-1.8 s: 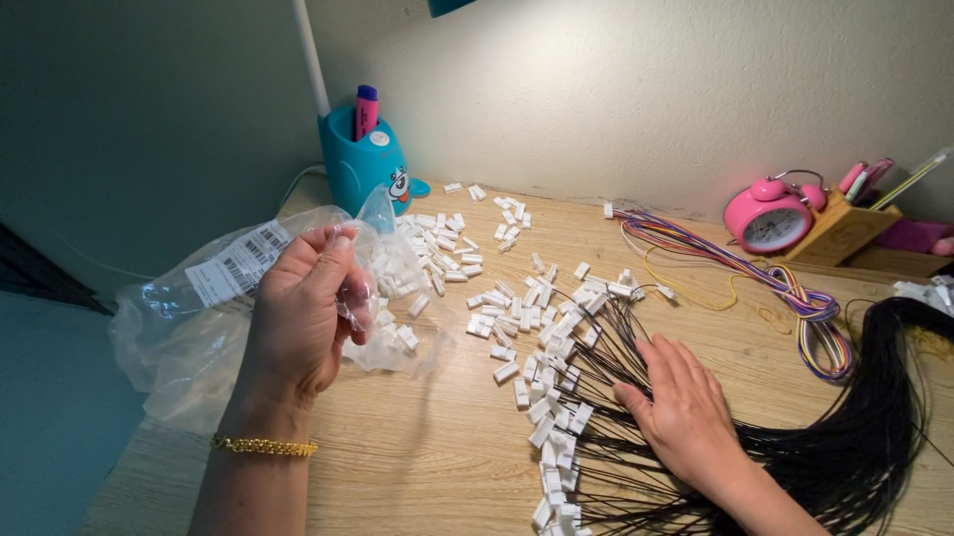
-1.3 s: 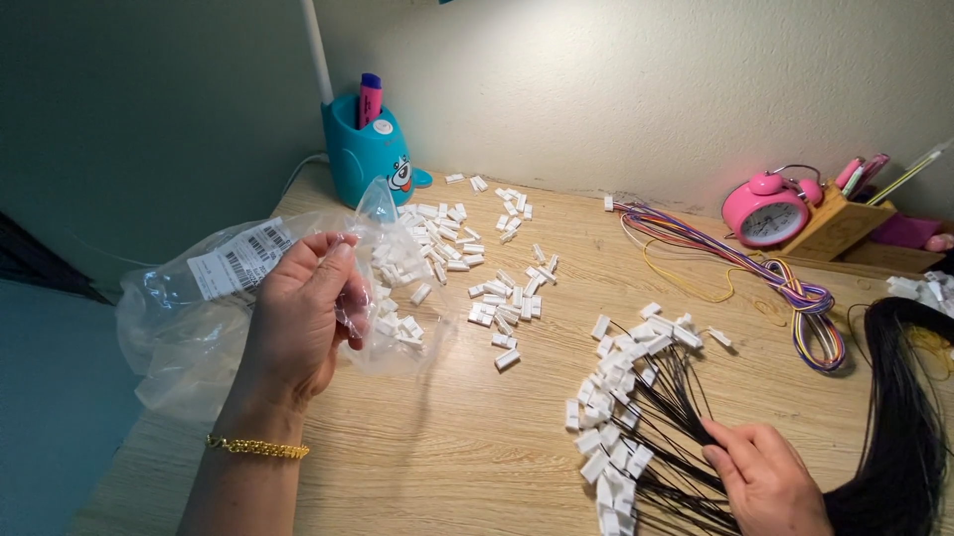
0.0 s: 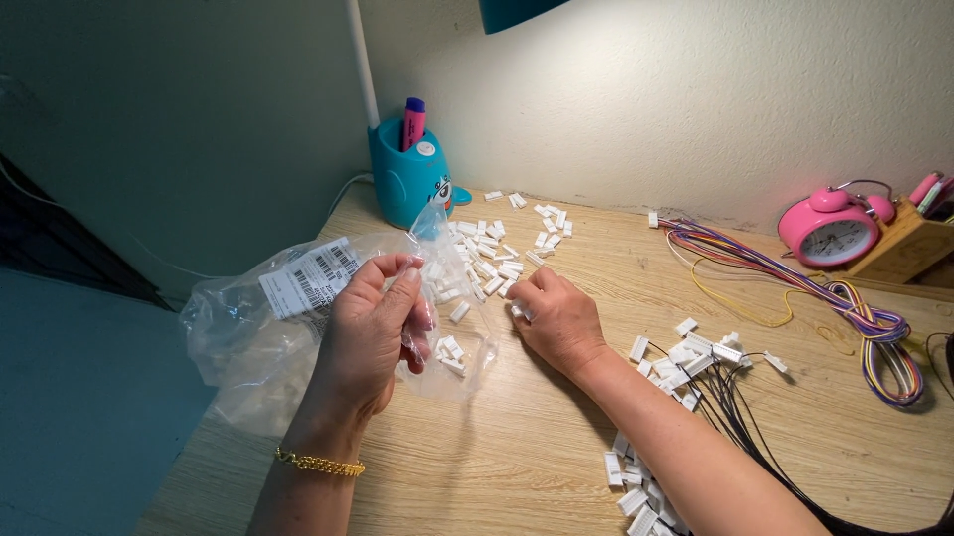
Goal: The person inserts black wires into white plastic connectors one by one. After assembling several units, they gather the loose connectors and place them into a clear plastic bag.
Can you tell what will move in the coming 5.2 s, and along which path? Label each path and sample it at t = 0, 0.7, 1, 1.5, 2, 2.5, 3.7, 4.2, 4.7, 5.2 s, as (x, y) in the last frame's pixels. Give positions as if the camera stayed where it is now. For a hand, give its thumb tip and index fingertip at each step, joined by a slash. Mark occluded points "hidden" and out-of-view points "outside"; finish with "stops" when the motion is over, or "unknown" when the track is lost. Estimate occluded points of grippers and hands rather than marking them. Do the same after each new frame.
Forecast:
clear plastic bag with barcode label: (295, 325) (279, 324) (255, 330) (337, 305) (346, 308) (347, 303) (241, 322) (256, 327) (265, 328) (252, 320)
pile of loose white plastic connectors: (495, 261) (489, 250) (489, 250) (477, 260) (469, 266) (469, 273) (519, 309) (526, 304) (524, 323) (539, 312)
left hand: (410, 270)/(421, 264) (387, 256)/(394, 254) (360, 246)/(365, 243) (299, 229)/(313, 224) (295, 229)/(310, 227) (296, 233)/(311, 229) (366, 245)/(380, 243) (378, 246)/(391, 241) (385, 249)/(401, 244) (372, 245)/(391, 235)
right hand: (519, 311)/(515, 299) (390, 286)/(395, 264) (387, 299)/(386, 282) (469, 195)/(474, 190) (487, 250)/(497, 254) (414, 253)/(422, 230) (505, 298)/(506, 258) (485, 323)/(478, 294) (498, 284)/(496, 274) (372, 290)/(369, 274)

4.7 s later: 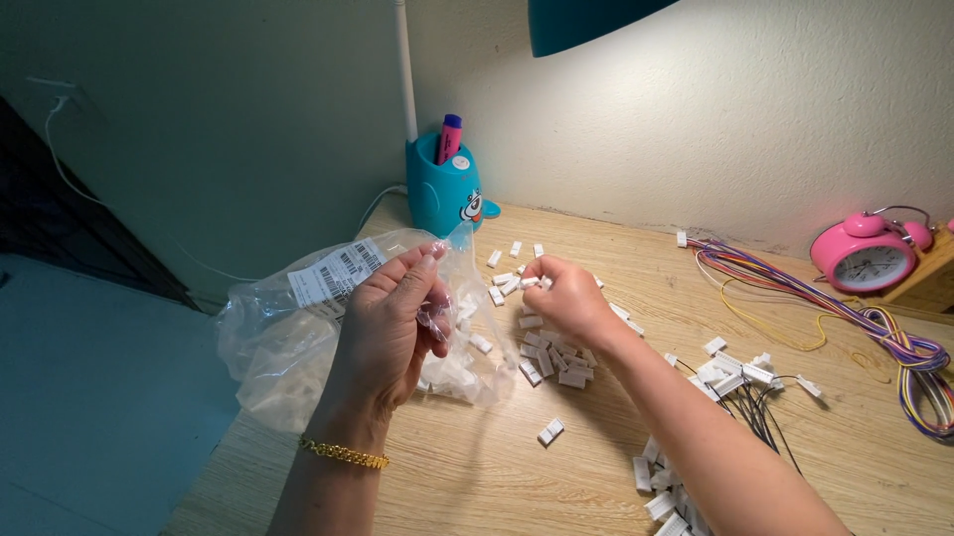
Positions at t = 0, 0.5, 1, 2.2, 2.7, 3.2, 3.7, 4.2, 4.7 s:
clear plastic bag with barcode label: (313, 328) (302, 319) (418, 309) (433, 317) (292, 326) (396, 303) (392, 305) (420, 316) (423, 316)
pile of loose white plastic connectors: (552, 335) (573, 323) (549, 335) (525, 293) (535, 285) (503, 296) (496, 308) (533, 342) (543, 328)
left hand: (427, 257)/(441, 252) (416, 252)/(432, 244) (372, 239)/(388, 219) (400, 248)/(416, 232) (413, 248)/(426, 234) (346, 238)/(363, 218) (342, 235)/(362, 215) (382, 244)/(400, 226) (389, 246)/(404, 229)
right hand: (525, 296)/(524, 287) (407, 297)/(405, 281) (558, 391)/(588, 305) (558, 307)/(553, 298) (413, 285)/(419, 279) (513, 258)/(521, 235) (451, 334)/(465, 286) (515, 304)/(531, 303) (547, 238)/(552, 256)

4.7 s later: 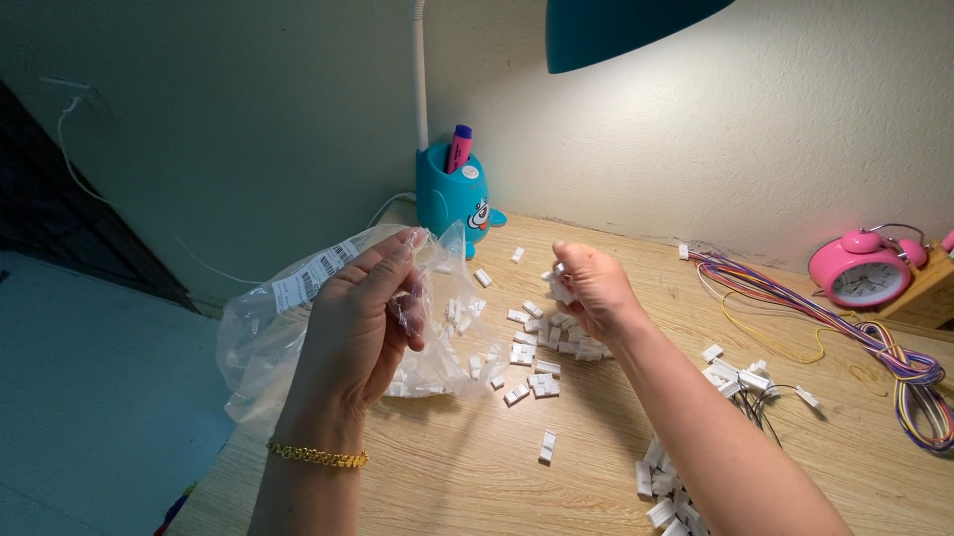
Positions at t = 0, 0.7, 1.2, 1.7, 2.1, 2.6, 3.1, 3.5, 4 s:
clear plastic bag with barcode label: (435, 320) (412, 313) (357, 327) (359, 334) (414, 341) (296, 340) (286, 350) stops
pile of loose white plastic connectors: (549, 335) (528, 350) (515, 346) (521, 340) (559, 361) (561, 382) (561, 382) (573, 378) (542, 367)
left hand: (405, 250)/(419, 234) (366, 240)/(385, 224) (272, 231)/(292, 207) (287, 230)/(311, 204) (382, 248)/(392, 219) (420, 250)/(424, 228) (407, 250)/(412, 224) stops
right hand: (554, 246)/(559, 265) (477, 250)/(467, 236) (455, 264)/(470, 264) (438, 310)/(442, 289) (499, 324)/(506, 316) (468, 255)/(474, 263) (519, 335)/(540, 290) (523, 352)/(563, 315) (543, 360)/(572, 305)

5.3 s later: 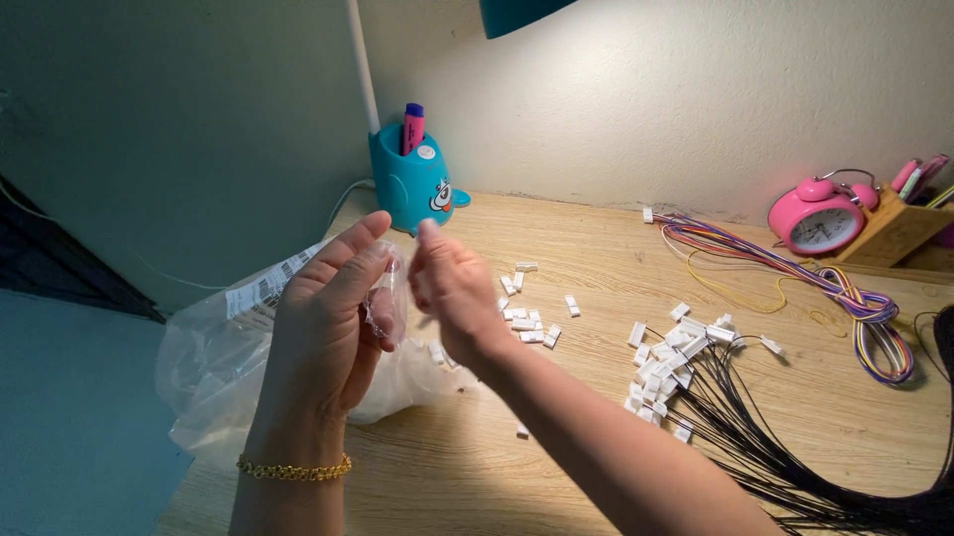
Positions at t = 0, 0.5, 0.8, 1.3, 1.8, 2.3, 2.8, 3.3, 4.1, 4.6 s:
clear plastic bag with barcode label: (250, 345) (392, 333) (388, 335) (395, 339) (396, 344) (383, 336) (368, 332) (402, 345) (393, 347) (404, 351)
pile of loose white plastic connectors: (522, 316) (498, 338) (488, 351) (507, 337) (532, 353) (544, 357) (544, 357) (544, 357) (544, 357) (520, 343)
left hand: (381, 250)/(383, 219) (347, 242)/(356, 213) (352, 242)/(357, 213) (358, 244)/(364, 215) (364, 244)/(370, 213) (338, 237)/(342, 206) (326, 236)/(329, 204) (377, 252)/(388, 218) (371, 248)/(376, 212) (388, 251)/(390, 214)
right hand: (424, 217)/(415, 268) (489, 296)/(497, 265) (472, 413)/(445, 336) (493, 338)/(496, 325) (515, 301)/(512, 301) (463, 271)/(456, 259) (444, 369)/(447, 356) (479, 329)/(483, 325) (492, 326)/(497, 283) (497, 343)/(500, 323)

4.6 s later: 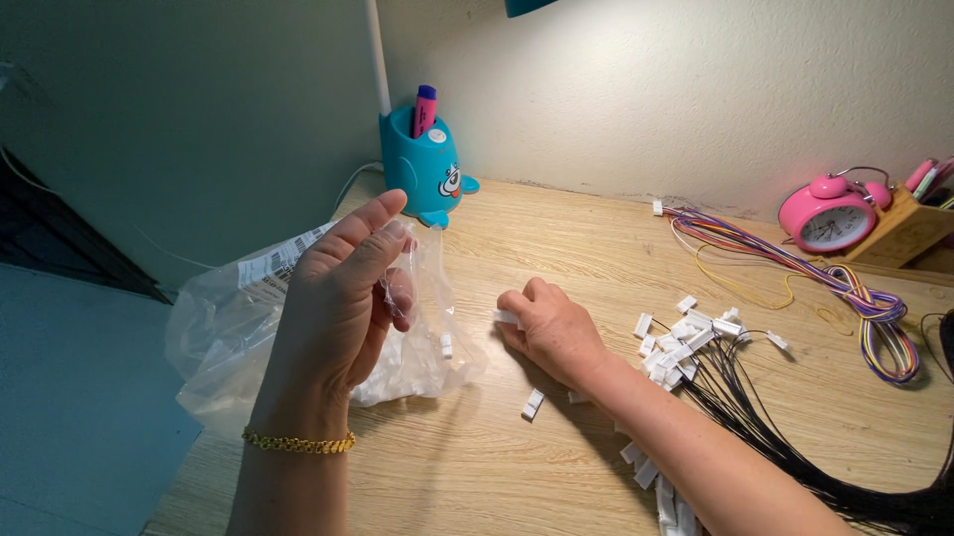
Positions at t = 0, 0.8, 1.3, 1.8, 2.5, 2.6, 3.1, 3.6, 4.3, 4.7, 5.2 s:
clear plastic bag with barcode label: (414, 331) (240, 329) (322, 303) (345, 316) (408, 334) (420, 339) (438, 339) (428, 352) (423, 334) stops
pile of loose white plastic connectors: (529, 328) (546, 358) (546, 358) (557, 371) (525, 332) (529, 334) (531, 303) (561, 337) (534, 323) (525, 298) (531, 297)
left hand: (402, 229)/(403, 194) (389, 225)/(395, 190) (186, 198)/(189, 169) (271, 201)/(276, 165) (383, 220)/(391, 181) (406, 224)/(416, 184) (418, 228)/(425, 191) (422, 231)/(429, 193) (396, 223)/(403, 186) stops
right hand: (503, 329)/(506, 310) (381, 310)/(394, 319) (439, 345)/(422, 324) (483, 508)/(494, 384) (495, 333)/(496, 326) (498, 326)/(511, 330) (532, 278)/(542, 301) (433, 284)/(417, 263) (512, 337)/(549, 297) (513, 307)/(533, 302) (519, 306)/(536, 310)

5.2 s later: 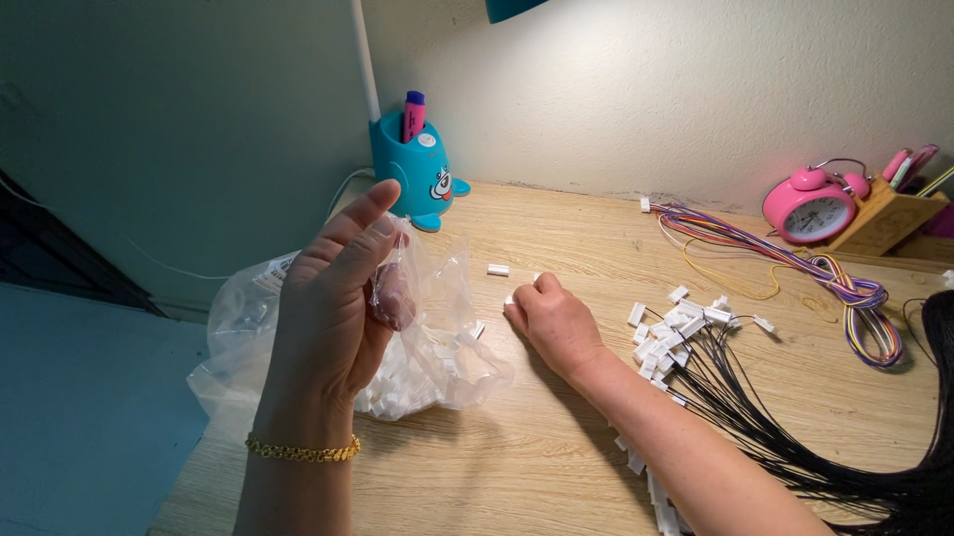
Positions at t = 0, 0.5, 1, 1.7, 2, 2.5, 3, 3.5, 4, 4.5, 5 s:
clear plastic bag with barcode label: (417, 331) (417, 337) (387, 322) (401, 325) (407, 326) (396, 337) (404, 321) (389, 326) (366, 323) (456, 305) (467, 344)
pile of loose white plastic connectors: (522, 295) (466, 276) hidden hidden hidden hidden hidden hidden hidden hidden hidden
small white plastic connector: (498, 270) (498, 270) (498, 270) (498, 270) (498, 270) (498, 270) (489, 263) (477, 252) hidden hidden hidden
left hand: (390, 222)/(396, 188) (394, 224)/(401, 188) (337, 210)/(335, 180) (364, 214)/(369, 178) (369, 215)/(373, 180) (378, 222)/(379, 184) (362, 214)/(367, 180) (351, 212)/(358, 176) (306, 211)/(304, 172) (243, 114)/(242, 77) (548, 403)/(458, 248)
right hand: (511, 304)/(528, 308) (459, 274)/(459, 282) (475, 340)/(460, 329) (535, 300)/(527, 290) (541, 311)/(536, 307) (401, 330)/(387, 330) (465, 267)/(463, 252) (473, 253)/(472, 231) (485, 391)/(485, 350) (572, 139)/(579, 117) (439, 165)/(441, 166)

